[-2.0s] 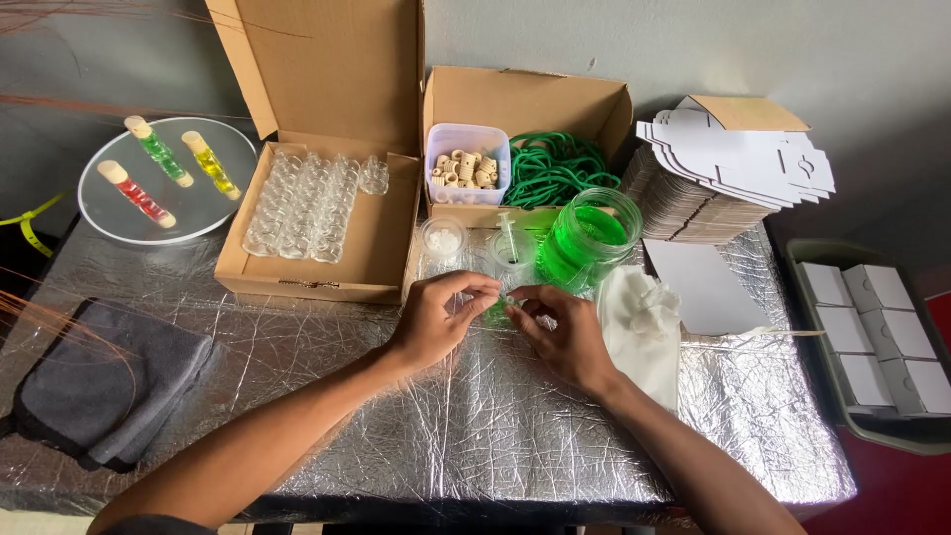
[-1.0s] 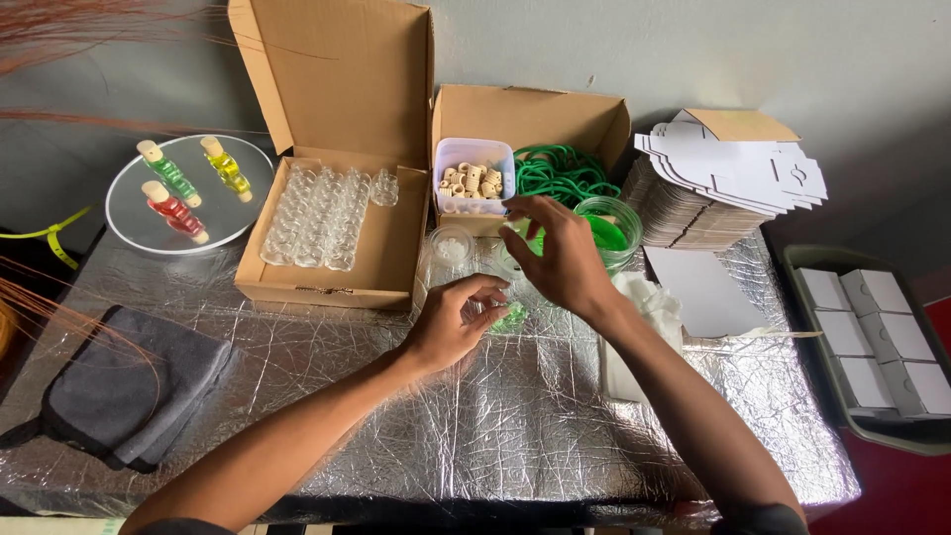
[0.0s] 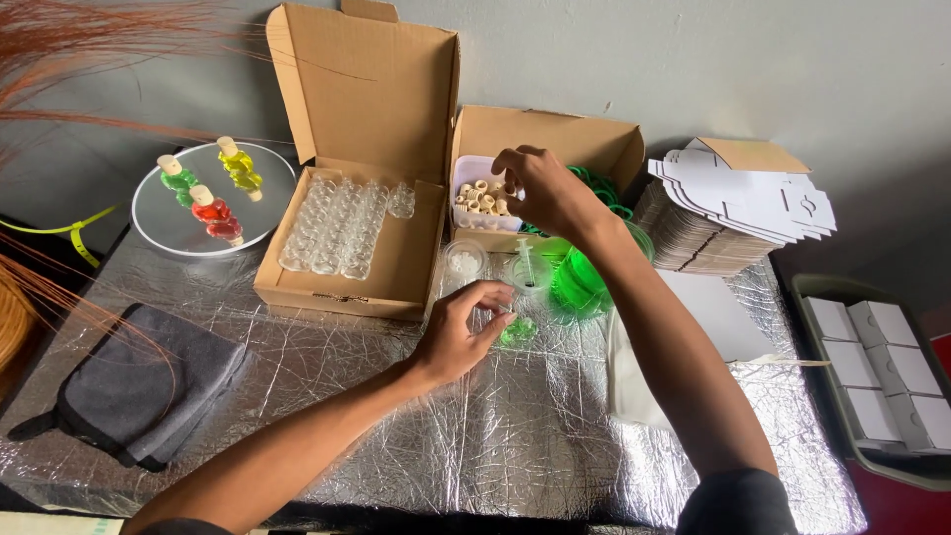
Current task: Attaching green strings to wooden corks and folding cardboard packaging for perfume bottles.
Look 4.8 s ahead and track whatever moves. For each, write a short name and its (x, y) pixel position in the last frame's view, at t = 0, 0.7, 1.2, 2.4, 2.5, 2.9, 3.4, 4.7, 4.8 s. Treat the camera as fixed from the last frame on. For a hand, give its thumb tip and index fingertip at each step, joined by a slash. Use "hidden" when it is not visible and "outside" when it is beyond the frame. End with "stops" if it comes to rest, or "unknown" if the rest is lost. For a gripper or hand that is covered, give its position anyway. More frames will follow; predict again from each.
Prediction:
wooden cork cap: hidden (517, 308) (506, 304) (527, 337) (523, 330) (531, 360) (542, 378) (493, 304) (491, 302)
green string: hidden hidden hidden (559, 263) (565, 275) (643, 346) (555, 390) (552, 363) (552, 364)
left hand: (515, 315)/(517, 292) (512, 319)/(518, 301) (500, 310)/(515, 297) (524, 343)/(536, 334) (518, 335)/(531, 324) (524, 358)/(538, 353) (526, 368)/(551, 370) (486, 308)/(511, 305) (483, 306)/(511, 305)
right hand: (513, 198)/(499, 176) (525, 325)/(516, 302) (577, 201)/(586, 200) (577, 231)/(577, 241) (620, 221)/(612, 233) (759, 397)/(747, 364) (587, 359)/(547, 311) (574, 346)/(573, 364) (566, 357)/(571, 361)

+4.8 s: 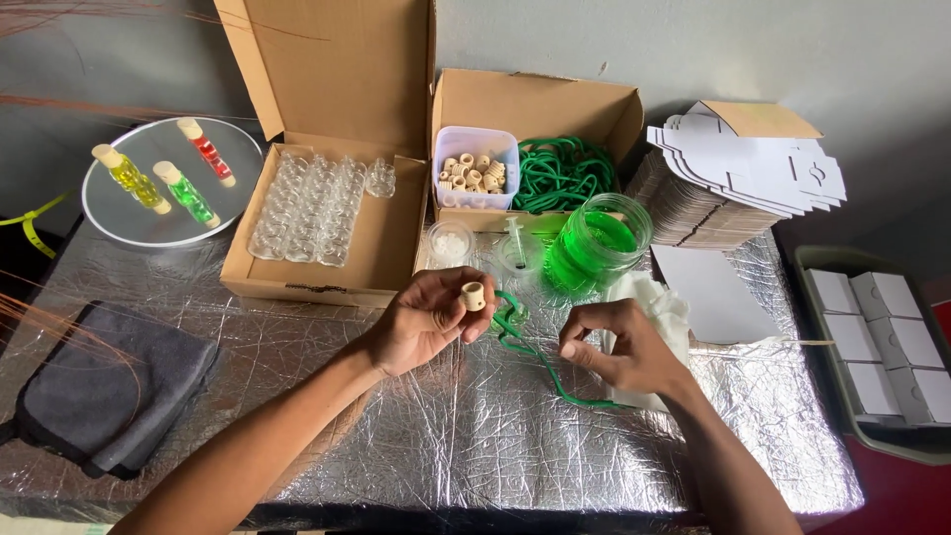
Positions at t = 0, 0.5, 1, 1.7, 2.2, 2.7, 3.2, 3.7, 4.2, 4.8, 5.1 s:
wooden cork cap: (473, 296) (506, 331) (491, 313) (493, 297) (501, 306) (512, 317) (514, 329) (512, 331) (509, 319) (516, 328) (516, 330)
green string: (541, 358) (520, 356) (524, 358) (557, 373) (556, 384) (551, 382) (545, 393) (546, 393) (548, 381) (544, 390) (542, 392)
left hand: (464, 300)/(495, 298) (502, 341)/(522, 343) (488, 321)/(506, 324) (490, 306)/(508, 293) (503, 316)/(515, 302) (510, 330)/(521, 313) (509, 333)/(524, 318) (506, 333)/(521, 323) (506, 325)/(520, 312) (510, 330)/(524, 317) (510, 333)/(524, 320)
right hand: (555, 351)/(561, 354) (522, 366)/(526, 382) (553, 347)/(533, 346) (563, 359)/(552, 374) (537, 347)/(539, 343) (530, 335)/(531, 337) (521, 346)/(521, 340) (521, 345)/(520, 337) (529, 339)/(524, 322) (528, 340)/(528, 333) (528, 341)/(528, 336)

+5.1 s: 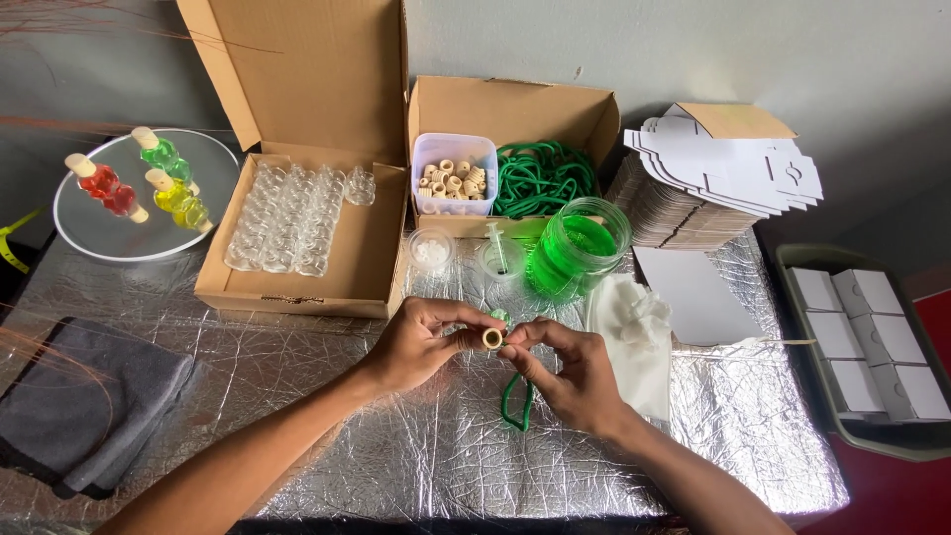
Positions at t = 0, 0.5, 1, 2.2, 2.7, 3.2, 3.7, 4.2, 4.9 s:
wooden cork cap: (492, 339) (494, 346) (501, 346) (512, 341) (497, 333) (497, 339) (491, 333) (499, 343) (492, 333)
green string: (519, 401) (515, 402) (517, 396) (526, 375) (512, 371) (497, 379) (505, 376) (505, 380) (492, 383)
left hand: (486, 342)/(500, 328) (488, 351)/(500, 332) (499, 357)/(500, 334) (495, 357)/(512, 322) (485, 346)/(500, 325) (484, 350)/(503, 330) (478, 340)/(498, 327) (503, 363)/(504, 339) (492, 339)/(497, 320)
right hand: (503, 350)/(503, 344) (505, 356)/(504, 348) (504, 362)/(494, 345) (527, 342)/(503, 337) (524, 334)/(508, 330) (513, 352)/(509, 341) (538, 338)/(536, 338) (516, 350)/(515, 344) (591, 314)/(599, 286)

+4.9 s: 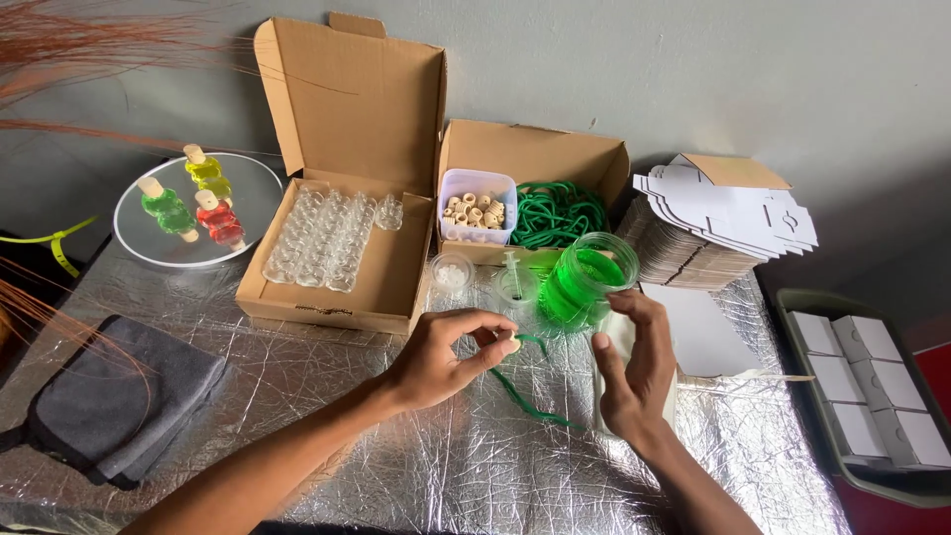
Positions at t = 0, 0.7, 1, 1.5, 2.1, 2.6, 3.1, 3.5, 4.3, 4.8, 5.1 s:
wooden cork cap: (513, 343) (507, 337) (512, 351) (512, 365) (511, 362) (515, 360) (452, 297) (444, 320) (431, 358) stops
green string: (511, 389) (512, 330) (498, 382) (521, 396) (519, 405) (524, 389) (517, 318) (499, 412) (468, 407) stops
left hand: (512, 349)/(517, 332) (507, 343)/(513, 329) (512, 352)/(525, 342) (514, 368)/(523, 359) (512, 358)/(521, 350) (519, 369)/(525, 350) (443, 270)/(476, 306) (500, 375)/(472, 389) (507, 469)/(507, 428) (514, 450)/(518, 421) (511, 441)/(510, 422)
right hand: (605, 329)/(612, 305) (613, 316)/(583, 316) (592, 333)/(566, 299) (543, 357)/(536, 365) (545, 353)/(524, 376) (513, 402)/(493, 331) (568, 338)/(558, 371) (659, 304)/(633, 341) (578, 326)/(576, 338) (506, 239)/(511, 223) (489, 198)/(493, 201)

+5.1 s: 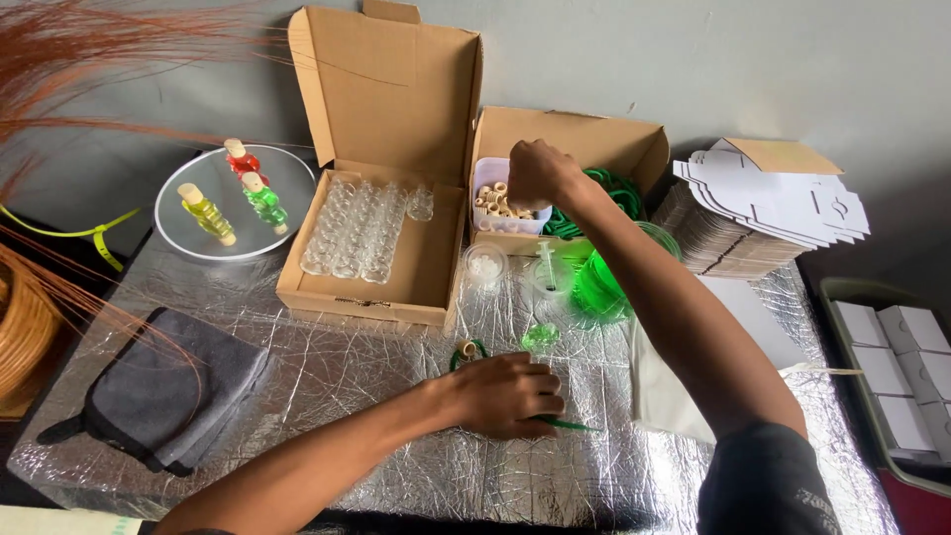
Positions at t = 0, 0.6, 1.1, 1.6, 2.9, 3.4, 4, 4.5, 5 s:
green string: (539, 418) (539, 418) (539, 418) (539, 418) (539, 418) (539, 418) (539, 418) (553, 398) (559, 362)
left hand: (555, 435)/(551, 415) (555, 435)/(550, 415) (555, 433)/(550, 415) (562, 408)/(553, 390) (480, 264)/(530, 289) (513, 305)/(558, 295) (547, 429)/(590, 385) (538, 406)/(525, 396) (545, 373)/(546, 368)
right hand: (526, 188)/(530, 192) (510, 210)/(514, 193) (521, 206)/(533, 190) (524, 193)/(507, 182) (536, 204)/(527, 179) (533, 347)/(517, 342) (607, 391)/(597, 394) (581, 396)/(572, 383) (589, 356)/(579, 357)

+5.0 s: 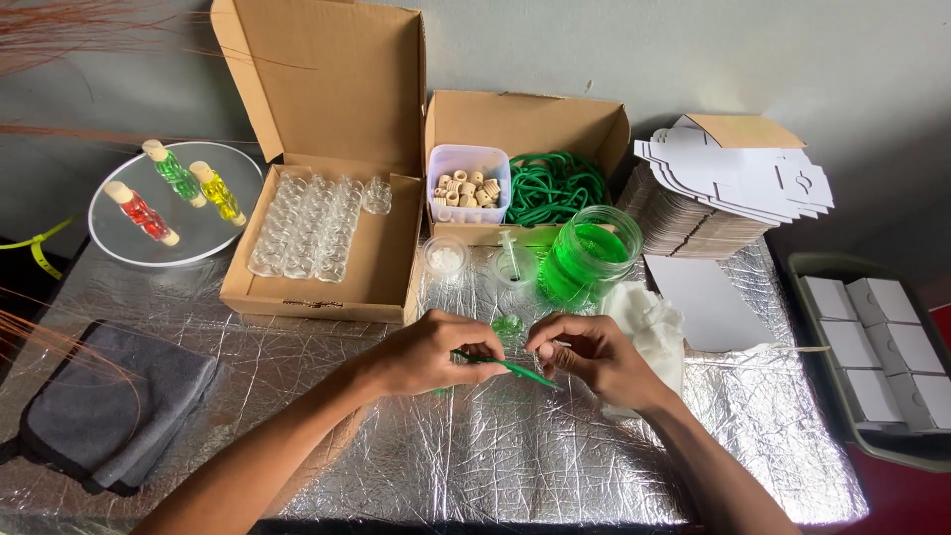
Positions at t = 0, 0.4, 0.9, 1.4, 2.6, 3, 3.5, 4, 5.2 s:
wooden cork cap: (435, 357) (446, 371) hidden hidden hidden hidden hidden hidden (474, 309)
green string: (498, 364) (505, 333) (491, 335) (475, 350) (483, 359) (483, 358) (507, 340) (586, 310) (587, 303)
small dark bead: hidden hidden (545, 327) (522, 347) (524, 351) (527, 352) hidden hidden hidden
left hand: (497, 372)/(497, 366) (497, 342)/(496, 331) (495, 340)/(499, 327) (507, 353)/(517, 341) (513, 361)/(516, 355) (515, 361)/(522, 348) (510, 348)/(512, 344) (499, 328)/(512, 329) (482, 311)/(483, 276)
right hand: (540, 352)/(530, 353) (572, 310)/(529, 332) (551, 328)/(545, 324) (526, 349)/(516, 342) (527, 356)/(529, 343) (520, 361)/(524, 345) (562, 314)/(564, 317) (694, 274)/(670, 280) (707, 274)/(684, 276)

